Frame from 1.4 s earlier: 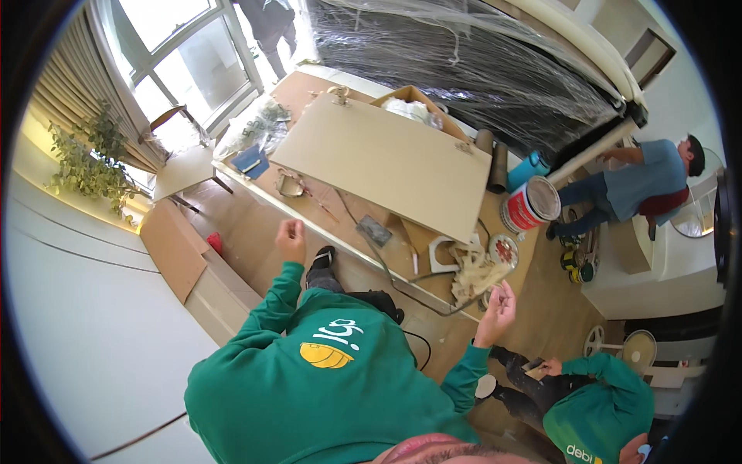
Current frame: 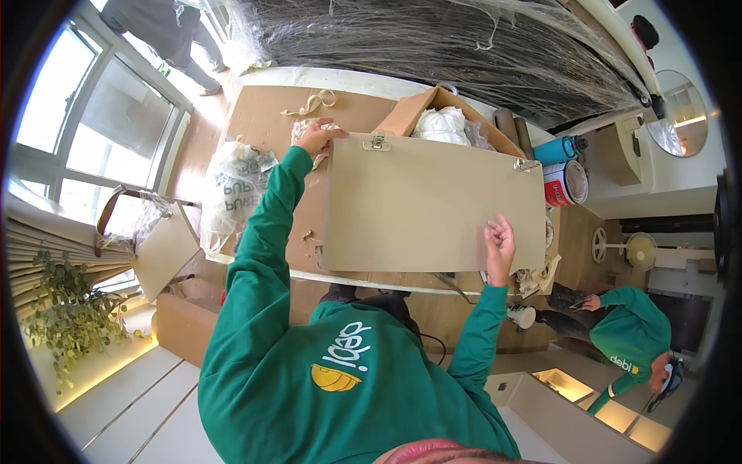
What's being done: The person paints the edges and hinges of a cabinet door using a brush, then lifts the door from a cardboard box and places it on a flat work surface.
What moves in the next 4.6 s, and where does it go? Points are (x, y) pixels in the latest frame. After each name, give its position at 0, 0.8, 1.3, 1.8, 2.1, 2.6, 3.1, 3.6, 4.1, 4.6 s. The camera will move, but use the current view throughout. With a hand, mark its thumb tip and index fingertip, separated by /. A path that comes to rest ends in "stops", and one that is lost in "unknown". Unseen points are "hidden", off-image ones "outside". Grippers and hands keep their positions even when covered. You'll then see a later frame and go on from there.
beige cabinet door with hinges: (431, 206) (431, 206) (431, 206) (430, 205) (437, 202) (447, 190) (514, 195) (468, 214) (429, 228) (432, 218)
left hand: (344, 137)/(333, 123) (327, 125)/(333, 122) (337, 132)/(335, 122) (333, 177)/(340, 168) (339, 189)/(338, 173) (322, 165)/(328, 148) (286, 99)/(276, 51) (317, 151)/(307, 112) (307, 211)/(302, 197) (329, 212)/(331, 204)
right hand: (486, 229)/(498, 215) (487, 229)/(499, 214) (488, 229)/(499, 214) (526, 218)/(546, 213) (522, 209)/(544, 198) (536, 208)/(559, 186) (620, 249)/(649, 238) (570, 262)/(602, 254) (533, 293)/(530, 279) (547, 290)/(537, 268)

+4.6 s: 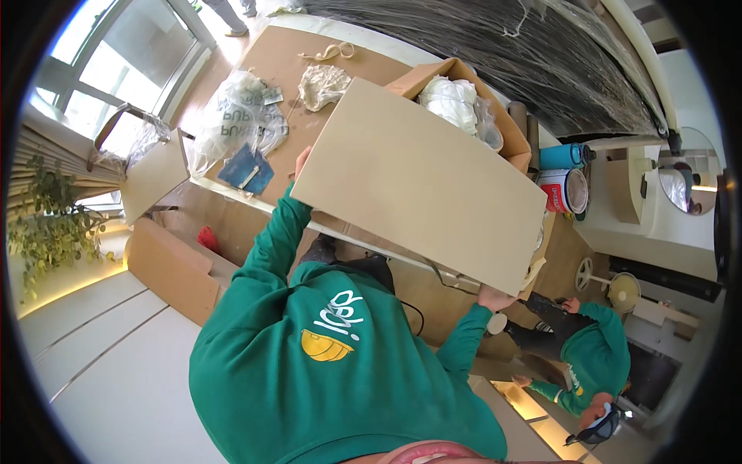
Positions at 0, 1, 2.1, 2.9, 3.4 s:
beige cabinet door with hinges: (423, 186) (444, 164) stops
left hand: (321, 155)/(325, 149) (309, 124)/(324, 132) (357, 207)/(364, 164) (267, 206)/(280, 189) (314, 190)/(320, 151)
right hand: (525, 291)/(520, 266) (498, 321)/(493, 296) (424, 373)/(422, 358) (400, 348)/(398, 334) (495, 302)/(503, 305)

